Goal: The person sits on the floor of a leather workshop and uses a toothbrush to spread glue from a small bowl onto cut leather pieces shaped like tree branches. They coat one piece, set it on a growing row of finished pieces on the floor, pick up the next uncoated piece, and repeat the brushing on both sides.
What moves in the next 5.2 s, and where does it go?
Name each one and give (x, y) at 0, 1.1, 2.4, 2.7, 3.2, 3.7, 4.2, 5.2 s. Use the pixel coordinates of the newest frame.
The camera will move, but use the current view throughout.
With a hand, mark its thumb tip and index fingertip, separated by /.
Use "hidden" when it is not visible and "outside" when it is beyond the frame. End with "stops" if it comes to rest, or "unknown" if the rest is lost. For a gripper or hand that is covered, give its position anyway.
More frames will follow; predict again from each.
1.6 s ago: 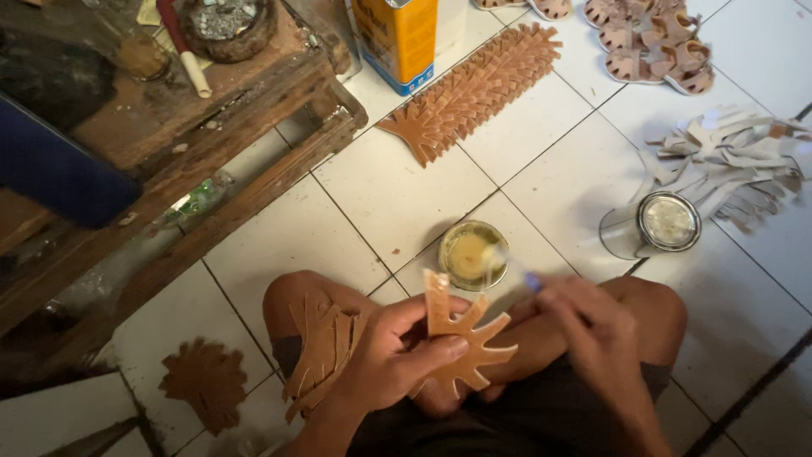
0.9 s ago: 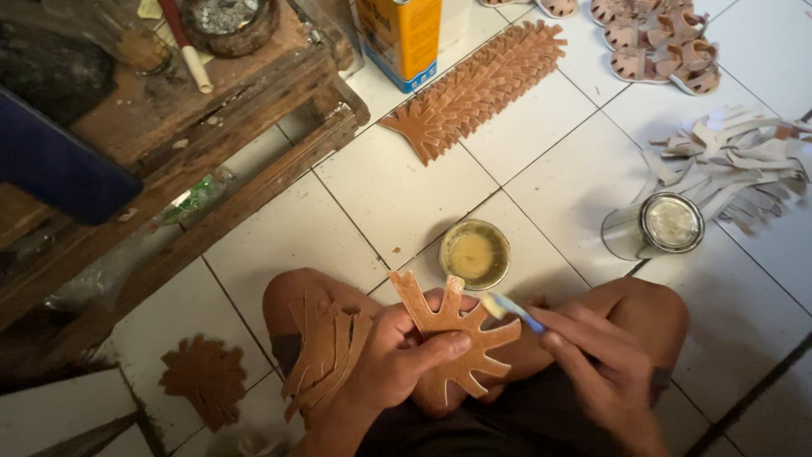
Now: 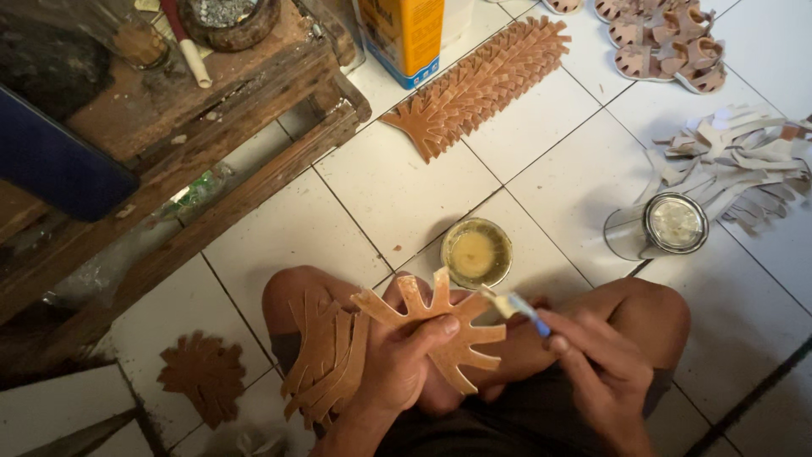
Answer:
blue toothbrush: (528, 314) (512, 303) (516, 307) (518, 291) (528, 276) (511, 294) (519, 276) (561, 245)
branch-shaped tan leather piece: (438, 330) (420, 305) (420, 293) (425, 289) (399, 269) (383, 260) (389, 264) (396, 221)
left hand: (449, 321)/(435, 293) (448, 307)/(450, 288) (438, 293)/(434, 256) (445, 294)/(441, 260) (435, 279)/(434, 251) (418, 267)/(418, 241) (428, 270)/(432, 253) (399, 235)/(397, 225)
right hand: (550, 333)/(543, 305) (529, 327)/(524, 298) (539, 336)/(530, 311) (543, 323)/(536, 301) (536, 319)/(531, 292) (523, 316)/(519, 290) (537, 311)/(534, 286) (569, 263)/(564, 257)

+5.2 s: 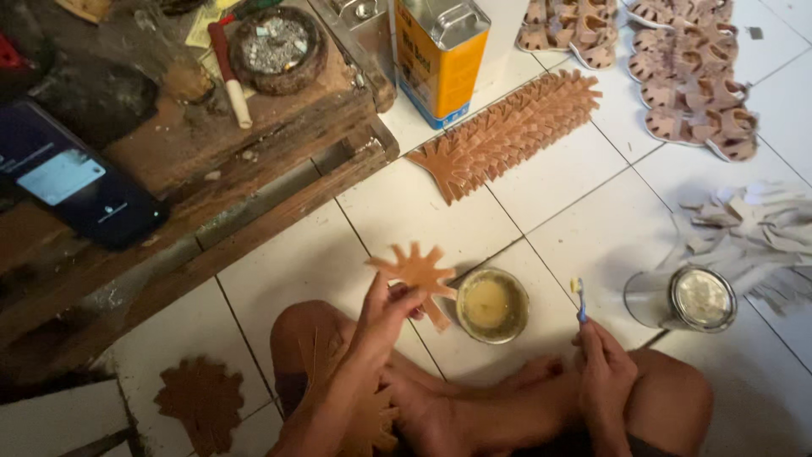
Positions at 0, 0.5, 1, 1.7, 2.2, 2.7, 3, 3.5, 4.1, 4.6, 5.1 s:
blue toothbrush: (581, 308) (561, 308) (556, 316) (548, 307) (533, 305) (535, 319) (541, 334) (556, 371) (483, 410) (555, 353) (499, 395)
branch-shaped tan leather piece: (416, 273) (429, 173) (434, 168) (436, 168) (429, 171) stops
branch-shaped tan leather piece: hidden hidden hidden hidden hidden (355, 413) (333, 407) (390, 435) outside outside (434, 448)
left hand: (418, 287)/(416, 275) (421, 185)/(423, 189) (425, 178)/(426, 180) (425, 177)/(426, 181) (419, 199)/(420, 199) (323, 378)/(320, 367) (361, 418)/(343, 390) (383, 432)/(385, 415) (422, 444)/(432, 404) (416, 438)/(427, 397) (432, 435)/(446, 404)
right hand: (588, 330)/(582, 321) (569, 331)/(571, 321) (566, 336)/(567, 325) (558, 325)/(558, 314) (542, 323)/(541, 305) (551, 335)/(545, 322) (637, 364)/(634, 351) (576, 400)/(567, 379) (508, 430)/(499, 402) (568, 383)/(563, 358) (528, 420)/(519, 391)

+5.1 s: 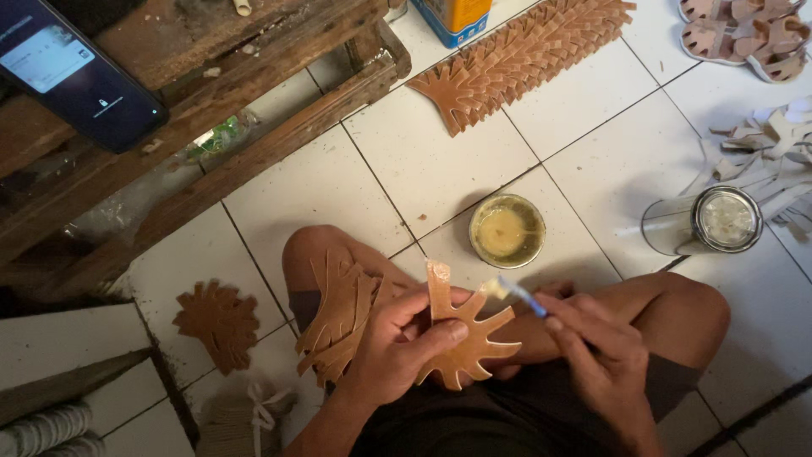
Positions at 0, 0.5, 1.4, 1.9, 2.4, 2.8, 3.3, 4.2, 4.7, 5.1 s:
blue toothbrush: (524, 297) (589, 273) (572, 285) (534, 300) (633, 276) (530, 277) (527, 291) (532, 275) (545, 294) (518, 280)
branch-shaped tan leather piece: (459, 340) (458, 332) (444, 315) (445, 310) (438, 297) (423, 287) (434, 284) (425, 266) (428, 267) (417, 249)
left hand: (458, 329)/(470, 303) (464, 334)/(469, 304) (461, 318)/(448, 288) (460, 310)/(453, 277) (452, 298)/(440, 268) (459, 290)/(455, 263) (469, 291)/(468, 261) (463, 272)/(462, 254) (471, 282)/(476, 266) (459, 263)/(448, 224)
right hand: (553, 320)/(545, 292) (599, 303)/(594, 279) (592, 314)/(587, 289) (564, 326)/(559, 298) (632, 296)/(619, 274) (542, 316)/(536, 286) (554, 317)/(552, 293) (548, 306)/(544, 281) (512, 309)/(515, 310) (535, 309)/(531, 284)

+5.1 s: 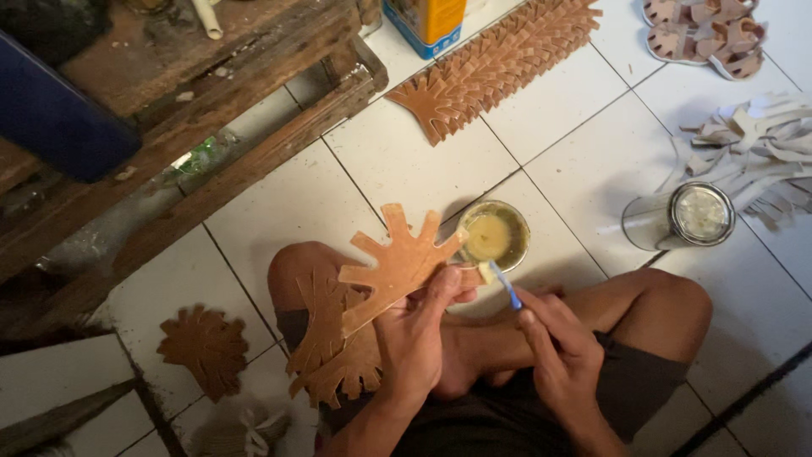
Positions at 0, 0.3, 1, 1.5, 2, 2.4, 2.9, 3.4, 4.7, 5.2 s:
blue toothbrush: (506, 287) (509, 293) (584, 236) (562, 244) (555, 252) (552, 259) (532, 231) (521, 239) (595, 246) (588, 226)
branch-shaped tan leather piece: (403, 264) (402, 262) (396, 199) (420, 109) (415, 108) stops
branch-shaped tan leather piece: hidden hidden hidden hidden hidden hidden (204, 342) (204, 342) (204, 342) (202, 321)
left hand: (446, 275)/(433, 237) (444, 268)/(439, 236) (399, 213)/(406, 216) (407, 115)/(413, 125) (402, 114)/(407, 120) (403, 112)/(407, 117) (400, 142)/(397, 134) (328, 293)/(329, 283) (198, 355)/(190, 354) (206, 277)/(187, 286)
right hand: (525, 314)/(519, 291) (531, 323)/(526, 297) (589, 258)/(585, 246) (568, 269)/(569, 257) (562, 275)/(565, 263) (557, 277)/(557, 263) (541, 249)/(538, 232) (543, 261)/(537, 251) (611, 272)/(602, 274) (592, 245)/(586, 239)

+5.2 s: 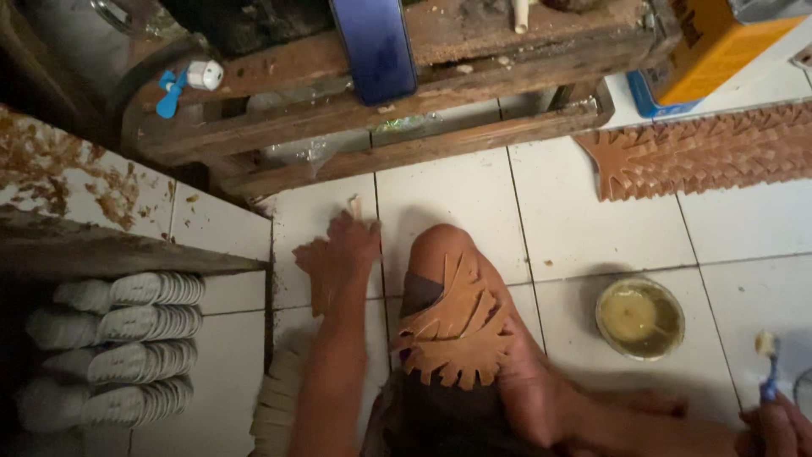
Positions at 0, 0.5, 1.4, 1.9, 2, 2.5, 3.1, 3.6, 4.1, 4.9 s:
blue toothbrush: (770, 374) (716, 360) (717, 414) (724, 413) (710, 400) (800, 391) (717, 397) (729, 410) (741, 416) (733, 392)
branch-shaped tan leather piece: (335, 254) (412, 222) (611, 418) (614, 399) (619, 404) (619, 375) (609, 385) (607, 360) (610, 358) (596, 322)
left hand: (361, 221)/(343, 221) (413, 215)/(405, 219) (665, 404)/(685, 382) (667, 402)/(668, 378) (670, 403)/(668, 374) (662, 399)/(678, 354) (662, 396)/(678, 379) (666, 374)/(657, 343) (670, 375)/(669, 334) (654, 341)/(654, 319)
right hand: (766, 398)/(757, 386) (724, 382)/(726, 366) (742, 453)/(746, 423) outside/(754, 424) (745, 446)/(747, 414) (809, 439)/(800, 406) (754, 441)/(750, 413) (753, 456)/(756, 422) (760, 448)/(768, 415) (752, 434)/(758, 404)

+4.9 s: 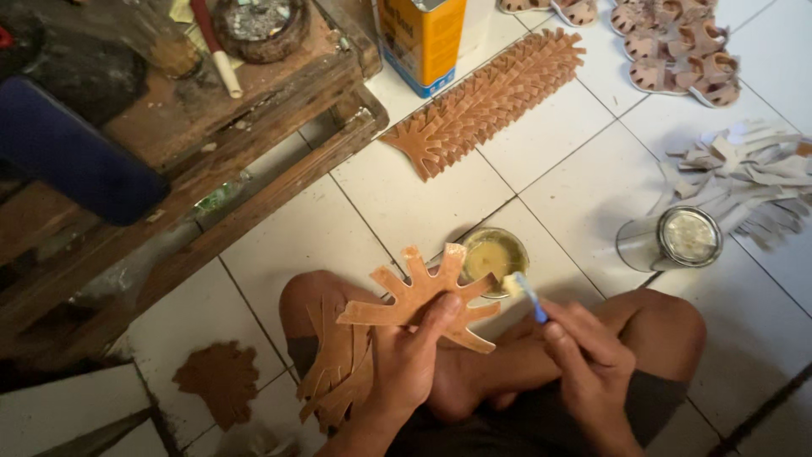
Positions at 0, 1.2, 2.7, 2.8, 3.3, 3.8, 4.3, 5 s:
blue toothbrush: (530, 298) (518, 305) (626, 269) (583, 295) (528, 289) (621, 267) (618, 270) (591, 259)
branch-shaped tan leather piece: (425, 300) (427, 291) (395, 265) (414, 263) (419, 262) (415, 259) (451, 260) (411, 157)
left hand: (449, 300)/(446, 280) (439, 294)/(430, 256) (423, 277)/(422, 263) (449, 277)/(449, 260) (451, 272)/(456, 257) (446, 272)/(450, 258) (470, 285)/(475, 279) (400, 161)/(404, 167)
right hand: (553, 323)/(547, 298) (538, 331)/(531, 309) (635, 301)/(635, 282) (604, 319)/(607, 298) (548, 316)/(544, 291) (635, 281)/(630, 263) (624, 283)/(619, 269) (598, 283)/(597, 276)

